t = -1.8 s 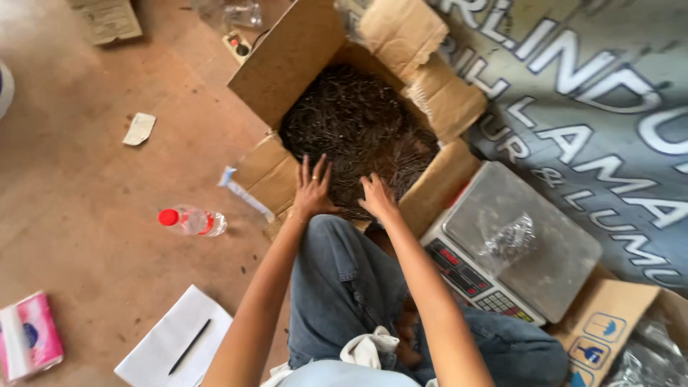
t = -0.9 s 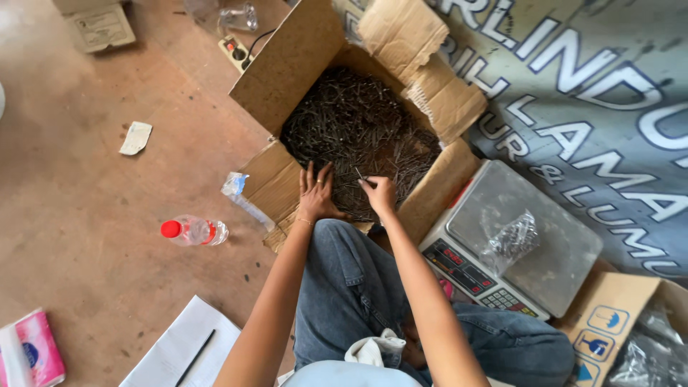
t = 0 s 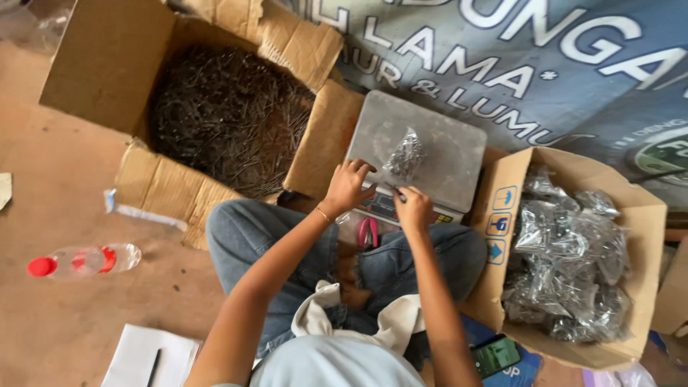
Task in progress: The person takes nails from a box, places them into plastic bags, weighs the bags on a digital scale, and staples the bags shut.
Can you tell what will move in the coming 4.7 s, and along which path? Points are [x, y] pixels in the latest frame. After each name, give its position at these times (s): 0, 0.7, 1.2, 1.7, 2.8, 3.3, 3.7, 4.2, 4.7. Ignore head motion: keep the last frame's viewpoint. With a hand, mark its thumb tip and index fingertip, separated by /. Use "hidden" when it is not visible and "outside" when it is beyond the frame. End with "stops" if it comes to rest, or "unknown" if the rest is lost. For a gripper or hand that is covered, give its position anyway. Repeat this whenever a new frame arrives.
small clear plastic bag of nails: [403, 158] [405, 156] [408, 151] [406, 152] [406, 152] [406, 152] [410, 150] [436, 147] [429, 149]
thin metal nail: [396, 190] hidden hidden [402, 183] [271, 141] hidden hidden hidden hidden
left hand: [376, 187]/[373, 172] [384, 175]/[381, 171] [387, 176]/[381, 168] [368, 169]/[369, 153] [263, 168]/[249, 157] [390, 186]/[386, 157] [395, 148]/[397, 143] [430, 127]/[432, 123] [426, 132]/[425, 127]
right hand: [393, 191]/[398, 188] [394, 178]/[394, 178] [397, 173]/[399, 176] [392, 182]/[394, 179] [273, 150]/[272, 134] [395, 186]/[417, 186] [420, 162]/[421, 163] [464, 135]/[468, 136] [461, 140]/[466, 143]

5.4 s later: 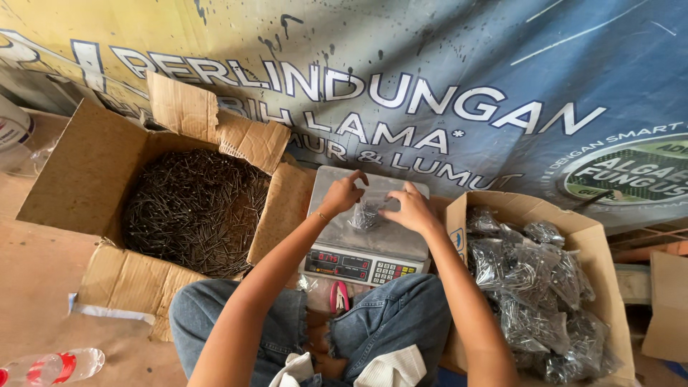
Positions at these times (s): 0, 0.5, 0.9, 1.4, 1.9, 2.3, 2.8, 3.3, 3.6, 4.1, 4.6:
left hand: [361, 191]/[367, 184] [356, 207]/[349, 200] [354, 197]/[350, 198] [360, 200]/[363, 192] [370, 195]/[373, 190] [364, 189]/[368, 191] [357, 197]/[358, 198] [359, 212]/[358, 211] [352, 208]/[351, 206] [355, 211]/[358, 207] [359, 210]/[357, 208]
right hand: [382, 213]/[387, 201] [386, 203]/[389, 205] [382, 202]/[387, 206] [377, 203]/[381, 206] [390, 206]/[384, 192] [387, 215]/[386, 209] [387, 213]/[389, 213] [388, 217]/[390, 214] [385, 215]/[388, 213] [389, 209]/[388, 207] [389, 216]/[390, 217]

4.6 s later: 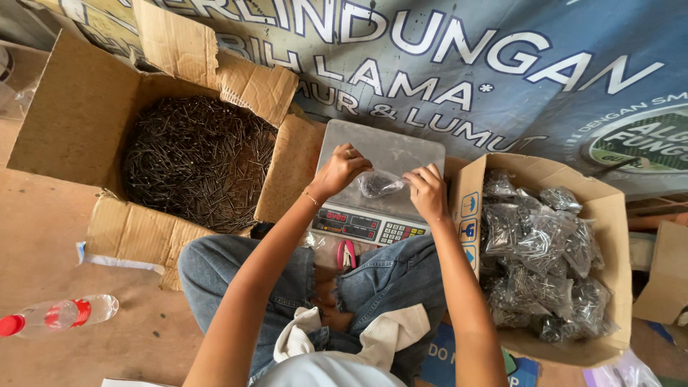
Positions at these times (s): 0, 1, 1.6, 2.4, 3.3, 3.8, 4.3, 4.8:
pink stapler: [346, 255] [346, 255] [346, 255] [346, 255] [353, 241] [405, 188] [394, 172] [389, 171]
right hand: [404, 176]/[404, 177] [401, 170]/[404, 166] [399, 172]/[400, 170] [399, 169]/[402, 172] [345, 243]/[354, 240] [399, 181]/[411, 174] [386, 164]/[404, 159] [388, 160]/[400, 157]

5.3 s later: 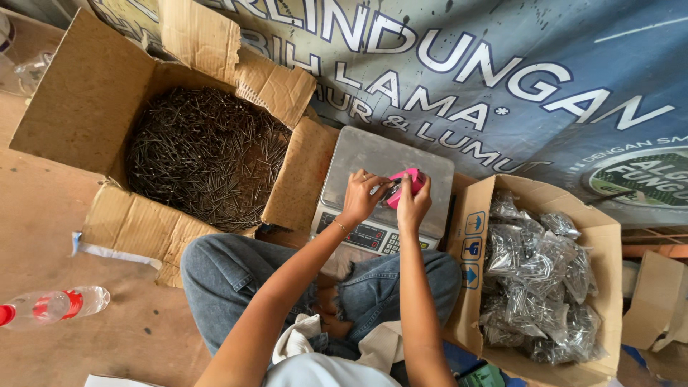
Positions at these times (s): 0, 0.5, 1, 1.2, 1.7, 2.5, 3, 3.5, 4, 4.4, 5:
pink stapler: [404, 186] [409, 177] [413, 182] [411, 184] [418, 183] [419, 177] [408, 178] [404, 186] [399, 179] [434, 179] [422, 207]
right hand: [407, 174]/[416, 174] [400, 172]/[412, 170] [416, 169]/[413, 173] [414, 171]/[409, 178] [428, 173]/[425, 174] [425, 164]/[424, 165] [415, 165]/[417, 166] [410, 172]/[414, 169] [409, 162]/[410, 163] [454, 167]/[449, 170] [427, 183]/[428, 180]

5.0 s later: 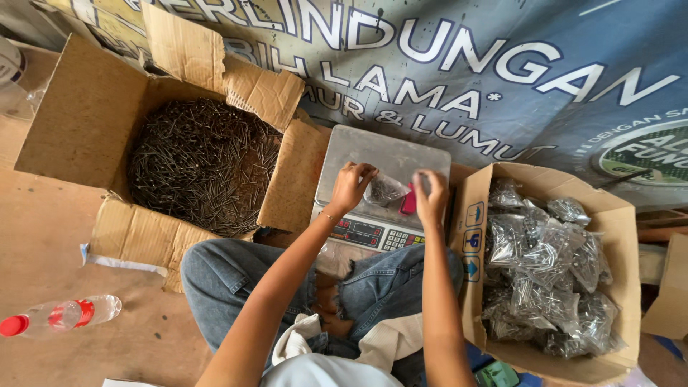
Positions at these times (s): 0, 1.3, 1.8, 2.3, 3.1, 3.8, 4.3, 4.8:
small clear plastic bag of nails: [385, 190] [386, 192] [380, 195] [381, 190] [373, 191] [368, 191] [366, 193] [372, 191]
pink stapler: [411, 199] [410, 205] [407, 201] [413, 193] [392, 178] [386, 183] [386, 182] [392, 182]
left hand: [377, 171]/[374, 170] [372, 174]/[375, 169] [371, 181]/[368, 177] [373, 178]/[369, 179] [374, 186]/[370, 184] [371, 186]/[365, 182] [370, 189]/[364, 182] [370, 181]/[367, 180]
right hand: [416, 174]/[418, 171] [404, 182]/[405, 181] [404, 181]/[403, 183] [403, 195]/[412, 200] [389, 177]/[404, 177] [384, 170]/[387, 168] [392, 167]/[386, 177] [405, 167]/[402, 171]

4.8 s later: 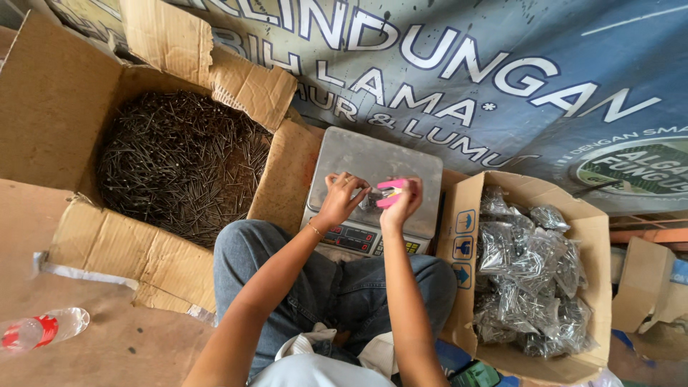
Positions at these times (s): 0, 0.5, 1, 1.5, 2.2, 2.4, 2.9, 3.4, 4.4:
small clear plastic bag of nails: [372, 200] [379, 201] [380, 200] [383, 204] [381, 207] [387, 207] [388, 204] [383, 206] [376, 206]
pink stapler: [393, 192] [419, 206] [418, 207] [420, 206] [419, 206] [418, 204] [429, 206] [409, 212] [416, 205]
left hand: [370, 190]/[366, 189] [368, 187]/[365, 186] [373, 187]/[369, 182] [391, 199]/[390, 187] [390, 207]/[390, 192] [392, 203]/[389, 194] [389, 194]/[385, 192] [393, 196]/[390, 189] [383, 191]/[380, 184]
right hand: [407, 177]/[404, 181] [401, 203]/[403, 194] [404, 201]/[404, 198] [407, 200]/[407, 194] [403, 201]/[403, 197] [406, 197]/[406, 194] [434, 192]/[440, 198] [398, 190]/[400, 187] [401, 198]/[402, 196]

